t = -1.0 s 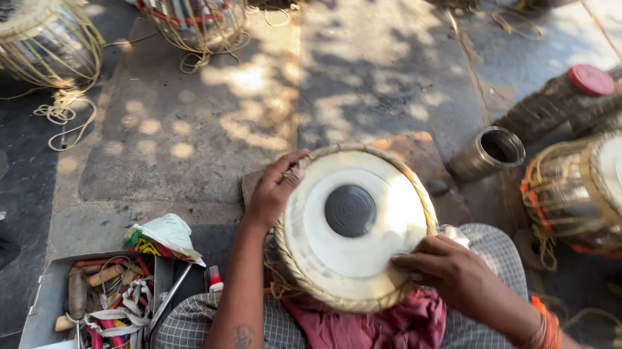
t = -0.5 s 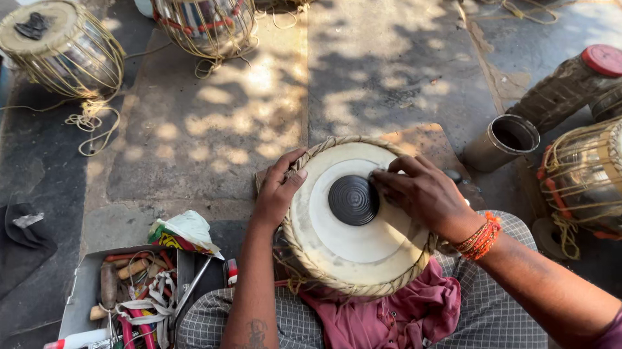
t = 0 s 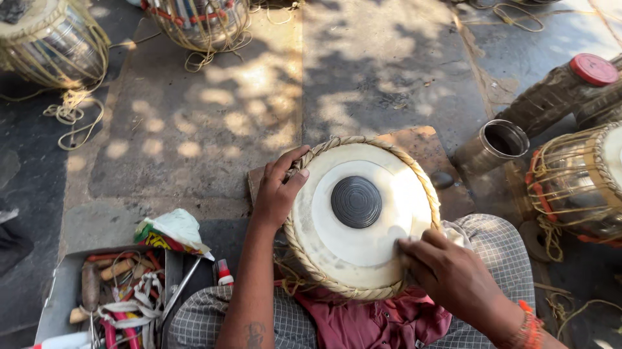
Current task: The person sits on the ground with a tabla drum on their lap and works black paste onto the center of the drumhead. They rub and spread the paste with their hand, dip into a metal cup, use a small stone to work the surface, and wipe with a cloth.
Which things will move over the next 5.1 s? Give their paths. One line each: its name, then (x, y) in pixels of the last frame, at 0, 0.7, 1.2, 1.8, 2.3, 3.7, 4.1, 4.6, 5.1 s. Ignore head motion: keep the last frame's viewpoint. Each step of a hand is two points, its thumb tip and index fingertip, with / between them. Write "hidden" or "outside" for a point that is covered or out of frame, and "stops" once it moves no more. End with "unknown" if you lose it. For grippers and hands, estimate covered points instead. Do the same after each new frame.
tabla drum with cream head and braided rim: (361, 216) (366, 216) (370, 220) (368, 217) (367, 219) (346, 216) (345, 210) (332, 212) (321, 212)
stained off-white wiping cloth: (454, 238) (434, 228) (433, 242) (415, 215) (419, 215) (426, 240) (476, 220) (418, 230) (410, 232)
left hand: (306, 173)/(304, 148) (309, 172)/(306, 148) (313, 178)/(311, 154) (305, 167)/(311, 153) (302, 165)/(310, 153) (286, 161)/(294, 152) (281, 158)/(288, 147) (249, 207)/(249, 194) (260, 206)/(237, 200)
right hand: (408, 260)/(400, 239) (373, 268)/(350, 259) (377, 272)/(367, 260) (342, 244)/(325, 227) (351, 260)/(341, 252) (339, 155)/(346, 149) (508, 147)/(512, 134) (399, 207)/(394, 195) (398, 214)/(391, 202)

